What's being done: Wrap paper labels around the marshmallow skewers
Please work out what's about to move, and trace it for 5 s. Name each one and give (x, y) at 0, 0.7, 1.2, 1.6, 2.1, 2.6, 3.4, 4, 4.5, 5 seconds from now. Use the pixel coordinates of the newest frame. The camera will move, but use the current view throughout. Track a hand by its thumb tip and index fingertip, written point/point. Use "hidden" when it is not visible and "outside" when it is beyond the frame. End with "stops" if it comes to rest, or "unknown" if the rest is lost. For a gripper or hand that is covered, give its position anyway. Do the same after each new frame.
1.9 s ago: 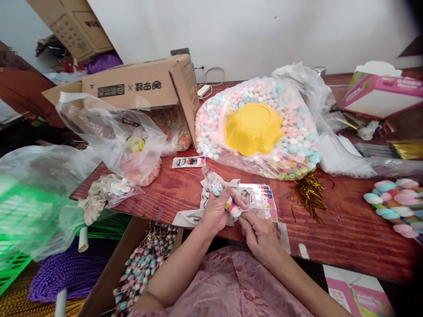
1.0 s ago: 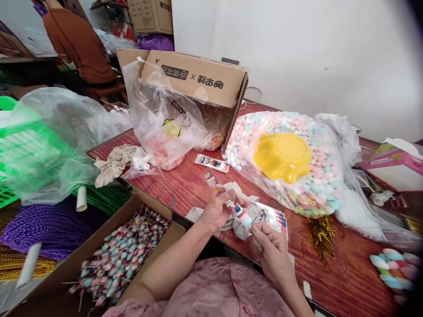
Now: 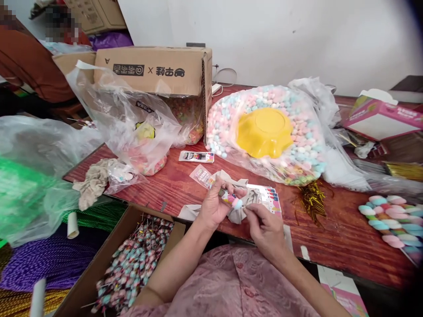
pastel marshmallow skewer: (233, 201) (231, 200) (230, 202) (234, 198) (233, 194) (248, 198) (281, 204) (285, 224) (274, 247) (284, 230)
clear printed wrapper sleeve: (215, 187) (216, 185) (214, 185) (218, 184) (223, 183) (239, 188) (279, 205) (281, 227) (269, 247) (283, 230)
left hand: (221, 174)/(225, 189) (217, 172)/(224, 189) (225, 176)/(226, 190) (227, 177)/(231, 190) (235, 185)/(240, 196) (260, 194)/(257, 199) (292, 200)/(291, 206) (302, 217)/(291, 228) (309, 250)/(286, 256) (273, 231)/(273, 236)
right hand: (246, 211)/(243, 212) (241, 212)/(239, 214) (242, 217)/(248, 229) (253, 214)/(247, 220) (246, 211)/(244, 218) (259, 212)/(254, 219) (313, 209)/(322, 194) (297, 214)/(297, 217) (305, 248)/(291, 246) (300, 226)/(295, 232)

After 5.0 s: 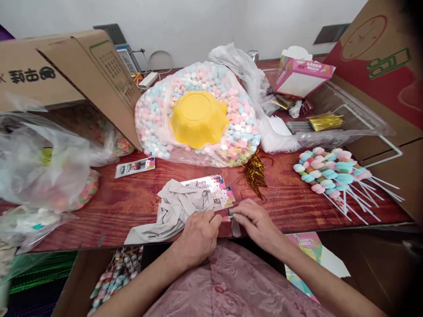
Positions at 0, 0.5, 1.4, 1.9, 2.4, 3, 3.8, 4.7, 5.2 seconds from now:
pastel marshmallow skewer: (225, 219) (209, 200) (234, 232) (213, 208) (221, 209) (224, 208) (208, 265) (214, 222) (196, 232)
clear printed wrapper sleeve: (223, 219) (207, 201) (233, 232) (212, 209) (219, 211) (223, 209) (199, 258) (213, 225) (197, 240)
gold twist tie: hidden hidden hidden hidden (215, 205) (224, 204) (224, 276) (204, 228) (195, 207)
left hand: (216, 223)/(219, 227) (209, 200)/(208, 210) (225, 235)/(225, 238) (213, 212)/(219, 213) (220, 216)/(225, 222) (224, 210)/(222, 224) (221, 288)/(220, 273) (216, 232)/(229, 228) (205, 225)/(190, 180)
right hand: (234, 212)/(233, 218) (266, 198)/(263, 202) (240, 229)/(244, 238) (246, 196)/(246, 201) (225, 215)/(213, 211) (225, 214)/(226, 217) (231, 269)/(230, 273) (227, 214)/(228, 216) (191, 218)/(196, 222)

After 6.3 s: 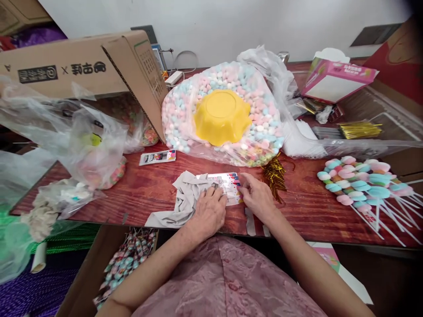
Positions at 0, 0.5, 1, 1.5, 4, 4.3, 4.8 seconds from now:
clear printed wrapper sleeve: (225, 188) (235, 190) (231, 181) (239, 187) (231, 197) (224, 196) (225, 196)
left hand: (222, 207)/(224, 201) (225, 195)/(227, 193) (229, 178)/(230, 184) (246, 186)/(243, 192) (225, 196)/(226, 199) (226, 198)/(227, 201) (235, 202)/(233, 196)
right hand: (241, 187)/(238, 177) (244, 192)/(243, 188) (247, 187)/(247, 172) (246, 183)/(246, 186) unknown

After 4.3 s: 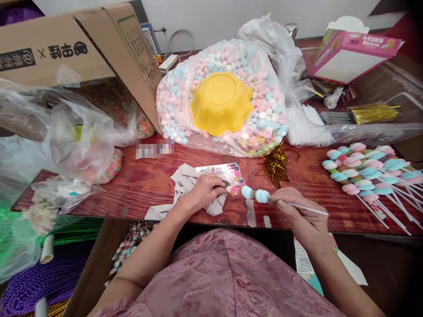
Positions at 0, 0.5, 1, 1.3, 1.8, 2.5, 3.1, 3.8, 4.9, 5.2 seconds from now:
clear printed wrapper sleeve: (225, 188) (225, 188) (236, 194) (235, 195) (236, 195) (222, 188) (200, 178) (202, 170) (195, 168) (191, 165)
pastel marshmallow skewer: (255, 195) (254, 191) (259, 195) (258, 198) (250, 196) (250, 192) (235, 195) (228, 190) (219, 185) (217, 184)
left hand: (226, 190)/(227, 193) (236, 195)/(234, 188) (257, 219)/(241, 197) (256, 215)/(241, 197) (252, 223)/(254, 183) (238, 215)/(233, 208) (193, 161)/(199, 171) (200, 151)/(207, 164) (192, 151)/(208, 167) (186, 152)/(204, 168)
right hand: (277, 204)/(271, 202) (284, 195)/(278, 194) (283, 189)/(275, 194) (282, 199)/(273, 200) (266, 187)/(262, 193) (280, 197)/(271, 193) (263, 217)/(257, 210) (251, 205)/(246, 197) (238, 206)/(232, 198) (238, 201)/(230, 195)

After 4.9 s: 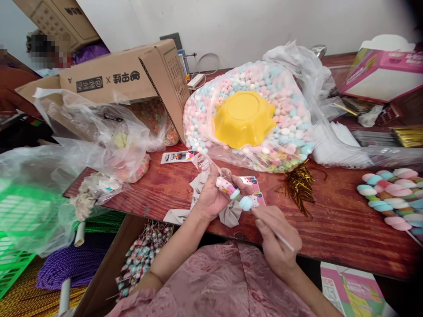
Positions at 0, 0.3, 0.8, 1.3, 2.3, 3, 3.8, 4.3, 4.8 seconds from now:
clear printed wrapper sleeve: (217, 178) (212, 175) (214, 174) (206, 175) (201, 173) (201, 179) (206, 176) (210, 175) (208, 182)
pastel marshmallow skewer: (239, 197) (237, 196) (231, 198) (230, 194) (222, 195) (224, 196) (225, 195) (223, 193) (223, 192)
left hand: (215, 161)/(229, 178) (209, 162)/(225, 179) (212, 164)/(226, 185) (207, 164)/(221, 178) (196, 165)/(212, 162) (197, 164)/(205, 180) (213, 170)/(221, 188) (220, 181)/(227, 192) (206, 167)/(211, 176)
right hand: (257, 222)/(252, 212) (257, 216)/(250, 209) (249, 224)/(237, 216) (258, 219)/(252, 213) (242, 219)/(242, 231) (243, 217)/(244, 226) (239, 212)/(241, 225) (238, 210)/(229, 210) (241, 210)/(238, 216)

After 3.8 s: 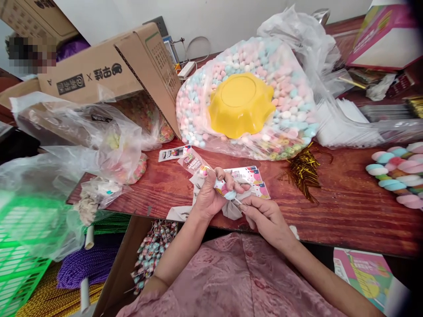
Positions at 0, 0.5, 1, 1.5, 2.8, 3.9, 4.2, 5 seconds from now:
clear printed wrapper sleeve: (204, 172) (207, 170) (206, 177) (207, 178) (232, 191) (235, 212) (243, 215) (234, 249)
pastel marshmallow skewer: (225, 189) (223, 187) (223, 186) (221, 189) (237, 193) (237, 206) (246, 207) (243, 244)
left hand: (210, 164)/(221, 182) (218, 175)/(227, 186) (203, 161)/(209, 171) (192, 164)/(208, 174) (243, 212)/(239, 190) (247, 193)/(251, 196) (248, 195)/(257, 198) (267, 243)/(256, 247)
right hand: (241, 205)/(244, 218) (240, 203)/(231, 204) (243, 203)/(241, 209) (243, 206)/(244, 217) (268, 196)/(260, 199) (258, 194)/(256, 172) (251, 201)/(250, 207) (273, 237)/(258, 234)

